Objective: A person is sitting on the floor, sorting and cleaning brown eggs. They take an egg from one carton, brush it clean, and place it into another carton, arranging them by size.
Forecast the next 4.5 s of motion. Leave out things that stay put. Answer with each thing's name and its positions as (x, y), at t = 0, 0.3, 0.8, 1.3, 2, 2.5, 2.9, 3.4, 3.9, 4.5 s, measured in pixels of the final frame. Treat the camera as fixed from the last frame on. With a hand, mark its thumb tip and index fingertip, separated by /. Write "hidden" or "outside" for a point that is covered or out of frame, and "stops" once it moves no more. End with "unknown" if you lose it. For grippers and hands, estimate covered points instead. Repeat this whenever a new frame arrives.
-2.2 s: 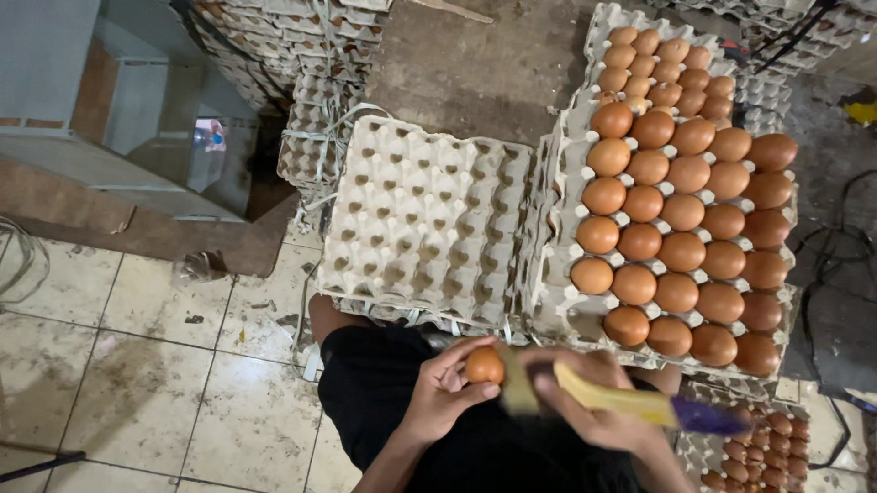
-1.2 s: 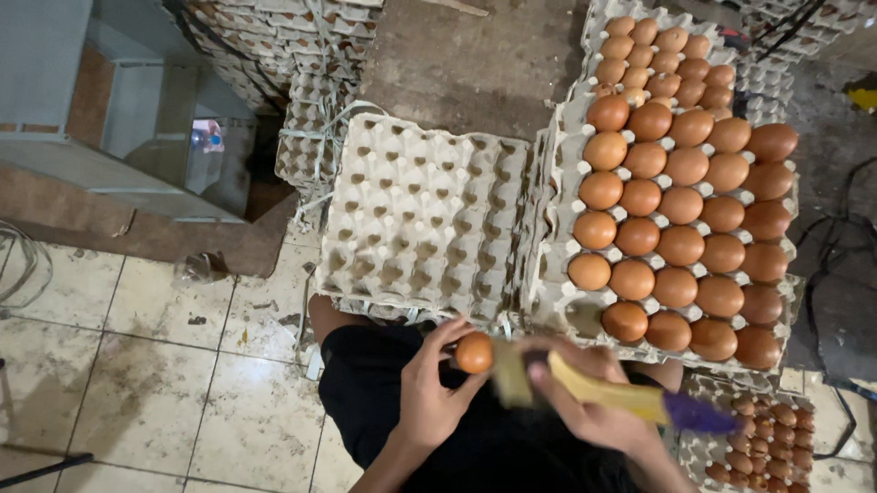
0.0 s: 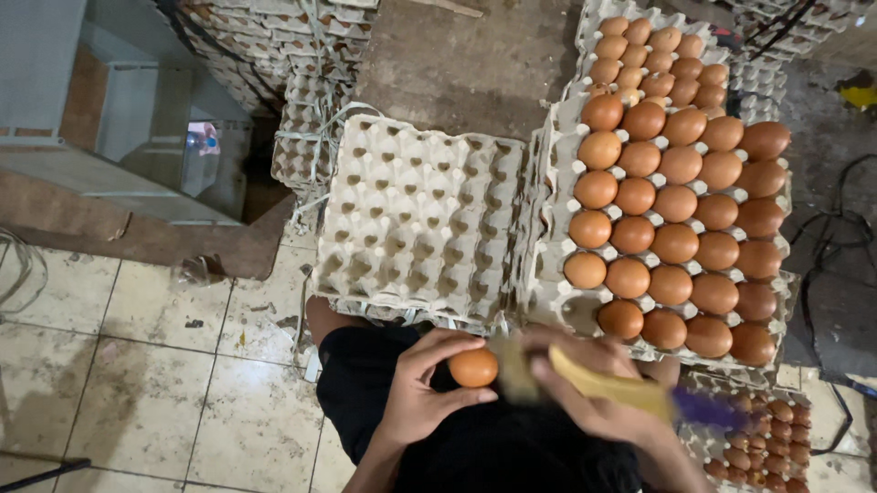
yellow brush with purple handle tip: (614, 389) (633, 390) (627, 392) (630, 392) (616, 385) (607, 387) (609, 379) (621, 394) (639, 429) (599, 437)
brown egg: (473, 367) (470, 361) (469, 367) (470, 367) (473, 361) (453, 342) (459, 339) (476, 327) (479, 297) (489, 286)
left hand: (493, 402)/(484, 351) (489, 401)/(473, 334) (485, 404)/(473, 341) (487, 406)/(478, 350) (495, 383)/(481, 346) (458, 364)/(455, 325) (468, 366)/(460, 324) (485, 341)/(469, 314) (495, 312)/(479, 288) (496, 309)/(477, 291)
right hand: (542, 372)/(527, 353) (549, 391)/(524, 372) (540, 393)/(516, 376) (541, 395)/(513, 376) (528, 380)/(504, 364) (525, 374)/(502, 350) (531, 383)/(502, 365) (530, 386)/(503, 364) (573, 400)/(558, 375) (547, 418)/(531, 395)

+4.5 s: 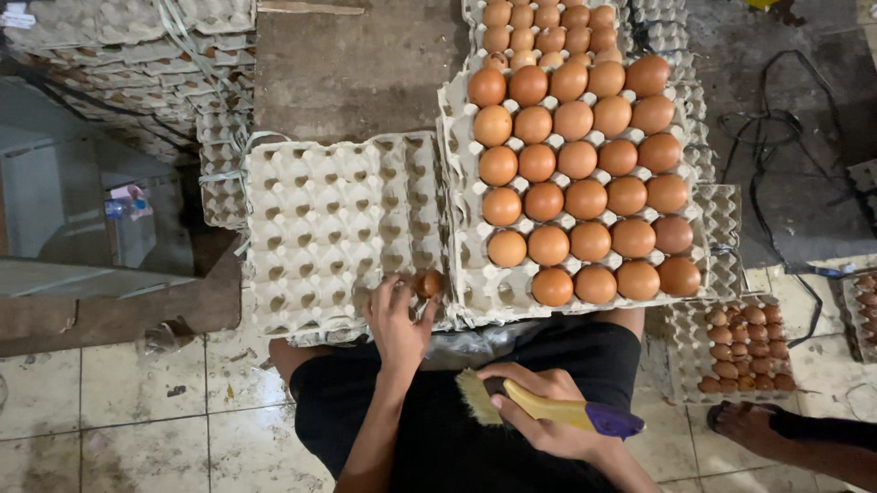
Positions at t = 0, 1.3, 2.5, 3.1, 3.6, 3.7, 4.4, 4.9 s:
yellow brush with purple handle tip: (548, 408) (541, 427) (592, 377) (578, 395) (592, 371) (556, 391) (573, 413) (566, 424)
brown egg: (552, 286) (540, 298) (434, 341) stops
left hand: (440, 304)/(419, 291) (555, 332)/(533, 289) (451, 369)/(425, 314) (451, 354)/(429, 332) (416, 362)/(442, 321) (403, 366)/(449, 322) (437, 370)/(424, 337) (427, 358)/(422, 334)
right hand: (496, 404)/(479, 384) (487, 425)/(474, 402) (512, 375)/(491, 355) (490, 386)/(472, 366) (514, 356)/(501, 331) (488, 394)/(465, 377) (499, 399)/(481, 372) (486, 405)/(468, 377)

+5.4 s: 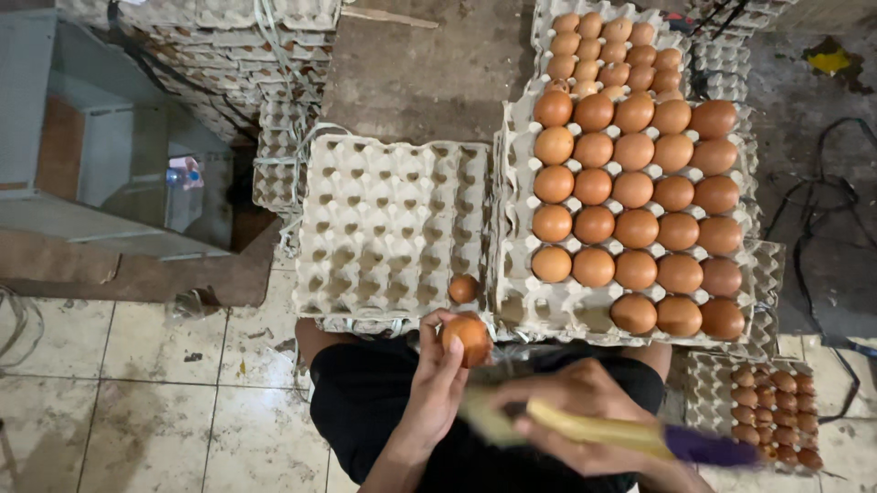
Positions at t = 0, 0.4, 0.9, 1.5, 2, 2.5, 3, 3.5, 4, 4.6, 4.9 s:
yellow brush with purple handle tip: (603, 431) (598, 414) (603, 410) (594, 431) (593, 347) (593, 350) (579, 368) (523, 388) (582, 384) (576, 393) (569, 394)
brown egg: (466, 340) (459, 334) (459, 328) (460, 351) (417, 289) (436, 285) (431, 285) stops
brown egg: (633, 314) (633, 314) (633, 314) (633, 314) (633, 314) (633, 314) (633, 314) (631, 314) (645, 267) (441, 332) (441, 335)
left hand: (456, 347)/(455, 332) (449, 347)/(454, 314) (463, 347)/(444, 324) (468, 388)/(468, 334) (440, 306)/(408, 284) (446, 304)/(423, 288) (483, 260)/(457, 235) (619, 348)/(647, 302) (638, 298)/(646, 251) (415, 326)/(455, 316) (418, 336)/(454, 320)
right hand: (521, 416)/(501, 393) (520, 395)/(505, 372) (528, 378)/(517, 352) (517, 453)/(494, 439) (527, 326)/(513, 305) (536, 327)/(523, 304) (535, 340)/(527, 314) (502, 345)/(493, 337) (535, 345)/(526, 321) (511, 370)/(494, 340) (509, 377)/(491, 361)

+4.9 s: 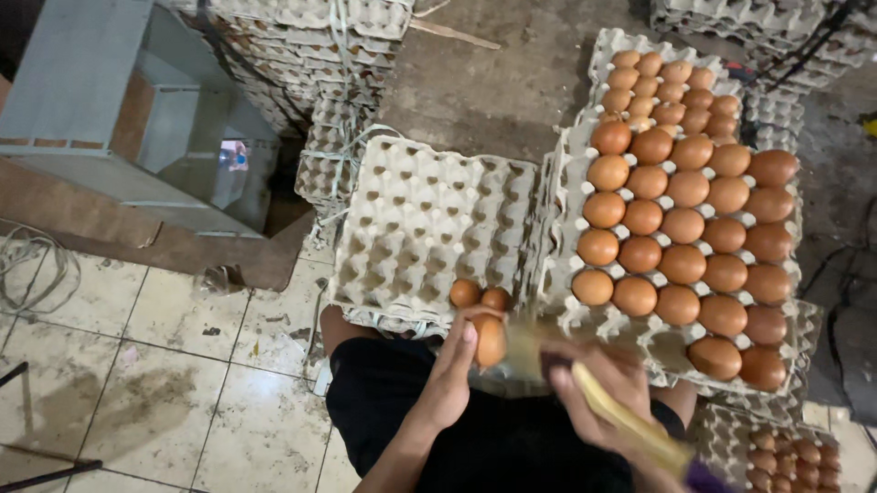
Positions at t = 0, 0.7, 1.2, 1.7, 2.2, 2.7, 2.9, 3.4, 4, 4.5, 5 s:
yellow brush with purple handle tip: (617, 415) (647, 417) (675, 415) (652, 420) (665, 400) (639, 430) (647, 423) (651, 431) (644, 444) (659, 426) (680, 413)
brown egg: (486, 340) (493, 330) (504, 345) (514, 341) (498, 334) (488, 340) (496, 342) (493, 340) (497, 339) (494, 332) (504, 347)
left hand: (468, 336)/(501, 327) (489, 351)/(490, 314) (517, 379)/(504, 330) (528, 355)/(505, 319) (506, 358)/(492, 310) (459, 339)/(498, 329) (478, 350)/(500, 331) (478, 347)/(496, 330) (484, 353)/(508, 334) (507, 356)/(493, 319) (518, 383)/(503, 333)
right hand: (556, 390)/(538, 371) (580, 395)/(558, 373) (593, 393)/(568, 373) (574, 389)/(553, 364) (591, 370)/(572, 345) (569, 404)/(553, 379) (580, 384)/(567, 358) (580, 391)/(564, 368) (568, 410)/(550, 384) (581, 404)/(559, 379) (596, 393)/(574, 373)

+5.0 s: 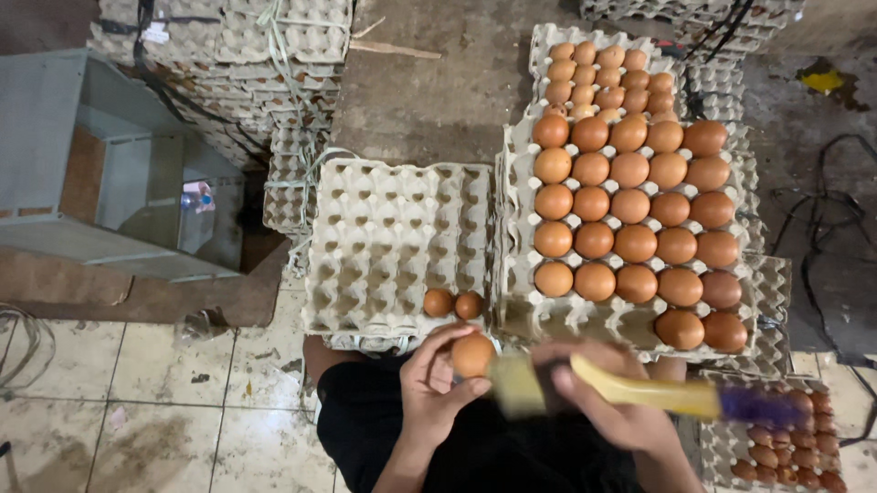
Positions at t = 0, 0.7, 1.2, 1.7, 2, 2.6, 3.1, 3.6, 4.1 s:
yellow brush with purple handle tip: (641, 393) (595, 344) (601, 341) (601, 391) (587, 452) (614, 480) (721, 484) (640, 417) (655, 401)
brown egg: (471, 355) (403, 311) (408, 306) stops
brown egg: (678, 329) (678, 329) (678, 329) (678, 329) (678, 329) (681, 334) (639, 344) (495, 349) (481, 348)
left hand: (488, 388)/(469, 341) (419, 326)/(394, 311) (422, 317)/(401, 302) (419, 311)/(399, 297) (507, 304)/(484, 272) (690, 363)/(695, 318) (660, 374)/(640, 323) (482, 360)/(506, 331) (491, 376)/(485, 331)
right hand: (561, 387)/(540, 369) (541, 326)/(527, 310) (544, 322)/(528, 304) (546, 357)/(535, 334) (551, 430)/(544, 405) (580, 447)/(570, 424) (655, 432)/(645, 401) (587, 396)/(571, 364) (570, 381)/(544, 360)

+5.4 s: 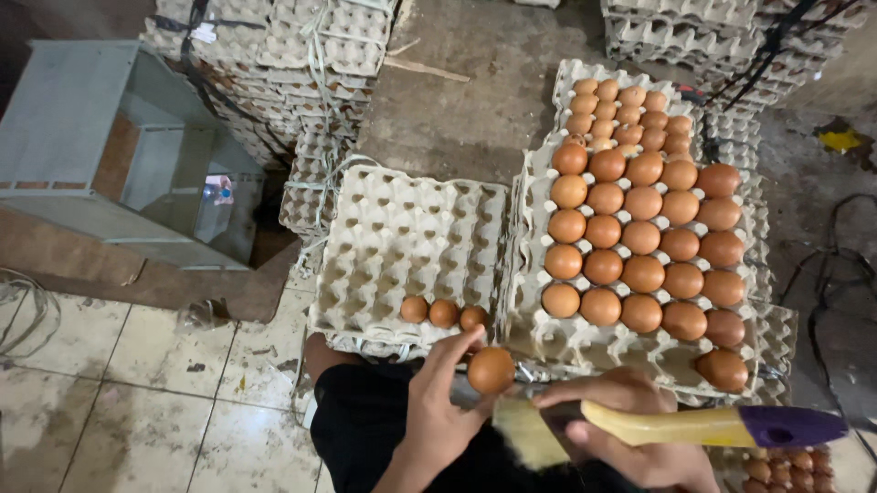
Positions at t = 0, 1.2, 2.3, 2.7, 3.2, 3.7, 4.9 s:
yellow brush with purple handle tip: (665, 429) (679, 427) (640, 429) (599, 368) (596, 356) (588, 368) (709, 385)
brown egg: (491, 370) (496, 379) (484, 374) (376, 310) (392, 301) (401, 299) (435, 306)
left hand: (507, 393)/(480, 340) (514, 413)/(493, 359) (483, 403)/(490, 345) (391, 327)/(366, 307) (399, 316)/(378, 302) (402, 314)/(376, 294) (573, 323)/(567, 283)
right hand: (565, 416)/(539, 389) (579, 411)/(554, 386) (559, 432)/(530, 411) (533, 352)/(520, 329) (541, 342)/(527, 325) (534, 350)/(524, 326) (697, 397)/(743, 379)

